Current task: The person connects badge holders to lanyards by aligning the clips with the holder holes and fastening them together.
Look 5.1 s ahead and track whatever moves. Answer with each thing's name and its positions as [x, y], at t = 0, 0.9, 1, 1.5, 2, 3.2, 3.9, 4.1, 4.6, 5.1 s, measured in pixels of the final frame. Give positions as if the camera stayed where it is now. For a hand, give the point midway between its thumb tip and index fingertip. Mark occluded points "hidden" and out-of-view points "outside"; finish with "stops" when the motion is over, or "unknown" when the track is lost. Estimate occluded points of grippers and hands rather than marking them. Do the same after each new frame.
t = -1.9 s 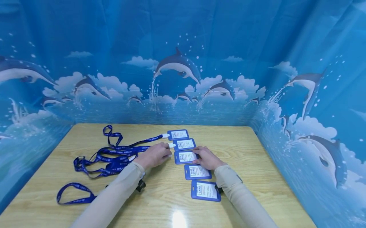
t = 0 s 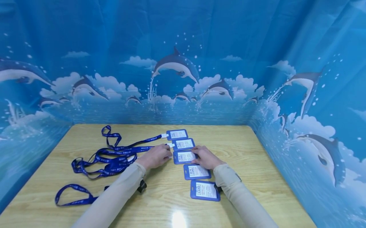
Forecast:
blue lanyard with white clip: [116, 163] [116, 163] [116, 163] [116, 163] [116, 163] [116, 163] [112, 163] [110, 162] [108, 159] [105, 157]
left hand: [171, 160] [172, 161] [171, 161] [170, 162] [172, 161] [153, 157] [138, 169] [134, 165] [133, 158] [136, 156]
right hand: [190, 156] [189, 156] [189, 156] [188, 157] [189, 156] [202, 156] [201, 165] [201, 165] [201, 166] [202, 172]

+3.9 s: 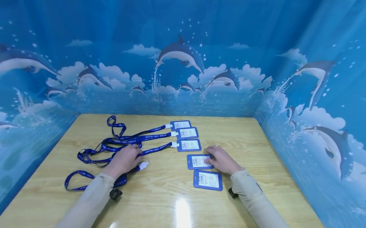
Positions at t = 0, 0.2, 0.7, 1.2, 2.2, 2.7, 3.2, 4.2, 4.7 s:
blue lanyard with white clip: [116, 151] [115, 149] [113, 147] [109, 145] [115, 146] [117, 145] [116, 145] [119, 144] [121, 144]
left hand: [143, 158] [139, 154] [137, 148] [140, 145] [155, 151] [157, 151] [159, 151] [162, 154] [164, 155]

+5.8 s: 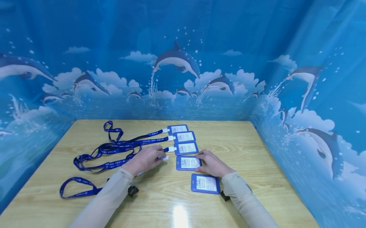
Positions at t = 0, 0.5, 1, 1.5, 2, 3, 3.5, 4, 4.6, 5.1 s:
left hand: [164, 161] [166, 161] [167, 162] [169, 163] [170, 163] [171, 164] [171, 164] [171, 165] [173, 167] [174, 166]

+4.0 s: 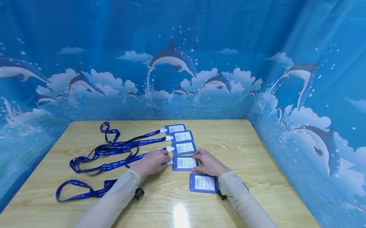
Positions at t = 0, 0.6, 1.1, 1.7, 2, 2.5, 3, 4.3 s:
left hand: [169, 165] [171, 167] [172, 166] [174, 165] [171, 159] [145, 166] [140, 173] [147, 162]
right hand: [191, 163] [190, 163] [190, 164] [190, 161] [193, 160] [199, 168] [202, 176] [201, 182]

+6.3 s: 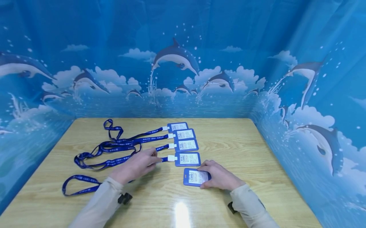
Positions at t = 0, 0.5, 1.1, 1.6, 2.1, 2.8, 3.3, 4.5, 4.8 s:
blue lanyard with white clip: [98, 185] [99, 185] [101, 184] [102, 184] [104, 183] [106, 183] [109, 183] stops
left hand: [159, 165] [160, 166] [162, 168] [163, 169] [165, 171] [167, 172] [169, 174] [172, 176] [173, 177]

